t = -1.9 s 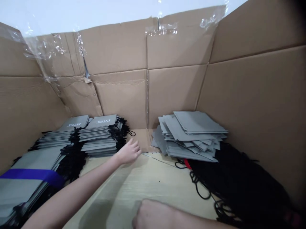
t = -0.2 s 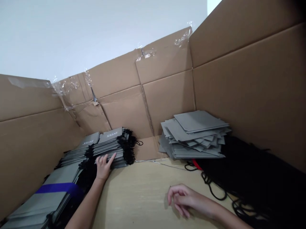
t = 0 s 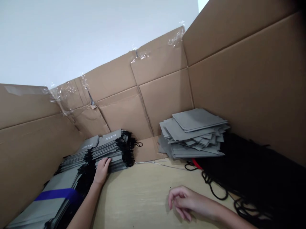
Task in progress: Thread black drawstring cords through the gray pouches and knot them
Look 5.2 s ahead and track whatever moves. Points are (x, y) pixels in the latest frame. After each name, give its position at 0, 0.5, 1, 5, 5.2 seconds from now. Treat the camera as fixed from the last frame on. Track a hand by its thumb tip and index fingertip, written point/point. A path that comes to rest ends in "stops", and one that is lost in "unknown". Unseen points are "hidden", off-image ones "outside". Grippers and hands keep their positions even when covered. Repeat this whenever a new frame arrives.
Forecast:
left hand: (106, 164)/(112, 158) (109, 157)/(111, 154) (109, 177)/(113, 169) unknown
right hand: (173, 204)/(170, 210) (176, 205)/(171, 213) (179, 192)/(175, 195) (192, 131)/(189, 129) (193, 131)/(190, 129)

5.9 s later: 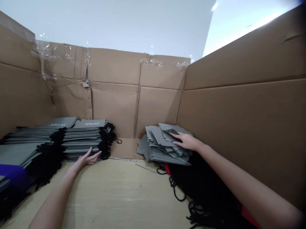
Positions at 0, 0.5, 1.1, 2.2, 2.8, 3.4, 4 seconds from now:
left hand: (83, 158)/(96, 159) (83, 158)/(97, 159) (82, 157)/(96, 159) (82, 158)/(97, 159) (84, 159)/(98, 159) (85, 160)/(98, 159) (88, 162)/(99, 160)
right hand: (175, 141)/(170, 133) (180, 138)/(169, 129) (179, 138)/(170, 131) (175, 133)/(174, 130) (174, 135)/(167, 132) (170, 138)/(169, 134) (172, 137)/(172, 134)

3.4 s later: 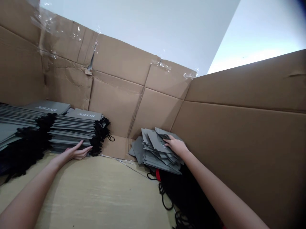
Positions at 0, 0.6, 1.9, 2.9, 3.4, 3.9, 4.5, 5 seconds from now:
batch of gray INTEX pouches without cords: (168, 135) (168, 136) (168, 136) (170, 138) (171, 138) (176, 132) (110, 170) (106, 169)
right hand: (165, 144)/(164, 140) (167, 144)/(168, 140) (170, 141)/(168, 135) (166, 143)/(167, 139) (167, 143)/(168, 140) (177, 128)/(180, 130) (131, 152)/(134, 154) (130, 155)/(131, 148)

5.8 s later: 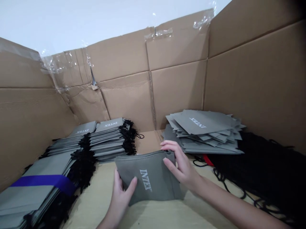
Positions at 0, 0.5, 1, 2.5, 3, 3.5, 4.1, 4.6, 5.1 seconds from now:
batch of gray INTEX pouches without cords: (149, 177) (147, 177) (147, 178) (144, 175) (144, 175) (144, 176) (142, 181) (146, 197) (147, 203)
left hand: (134, 174)/(125, 163) (135, 178)/(123, 167) (140, 184)/(126, 171) (136, 176)/(133, 172) (135, 174)/(135, 172) (134, 174)/(134, 172) (128, 173)/(126, 163) (133, 183)/(136, 169) (138, 190)/(138, 182)
right hand: (165, 158)/(162, 150) (168, 148)/(157, 139) (161, 155)/(156, 139) (163, 153)/(155, 141) (160, 159)/(156, 140) (168, 151)/(156, 142) (157, 167)/(151, 144) (157, 203)/(144, 169) outside/(153, 208)

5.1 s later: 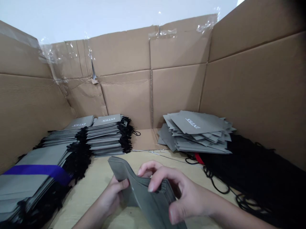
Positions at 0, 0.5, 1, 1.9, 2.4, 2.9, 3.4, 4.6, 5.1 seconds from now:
batch of gray INTEX pouches without cords: (142, 192) (143, 191) (140, 182) (127, 184) (118, 189) (115, 193) (115, 185) (114, 181) (114, 181)
left hand: (133, 182)/(134, 175) (131, 176)/(132, 166) (125, 168)/(125, 159) (118, 161)/(118, 161) (115, 163)/(113, 166) (116, 165)/(117, 158) (136, 211)/(134, 183) (132, 200)/(133, 178) (132, 198)/(134, 179)
right hand: outside/(148, 192) (171, 211)/(157, 189) (158, 170)/(154, 168) (147, 168)/(151, 168) (140, 192)/(144, 181) (142, 198)/(142, 192) (140, 197)/(139, 190) (141, 196)/(141, 193) (140, 197)/(141, 194)

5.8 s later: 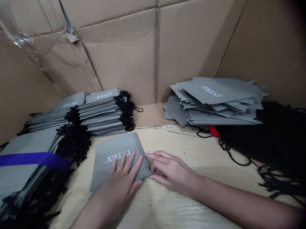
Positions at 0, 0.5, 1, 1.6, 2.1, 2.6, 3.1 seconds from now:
batch of gray INTEX pouches without cords: (120, 161) (119, 161) (120, 159) (123, 153) stops
thin metal threading needle: (182, 133) (182, 133) (182, 133) (179, 130) (170, 137) (170, 126) (167, 125)
right hand: (152, 176)/(152, 172) (151, 177)/(151, 172) (151, 175)/(152, 172) (172, 134)/(171, 131) (170, 136)/(170, 138) (171, 125)/(173, 126) (171, 122)/(171, 122)

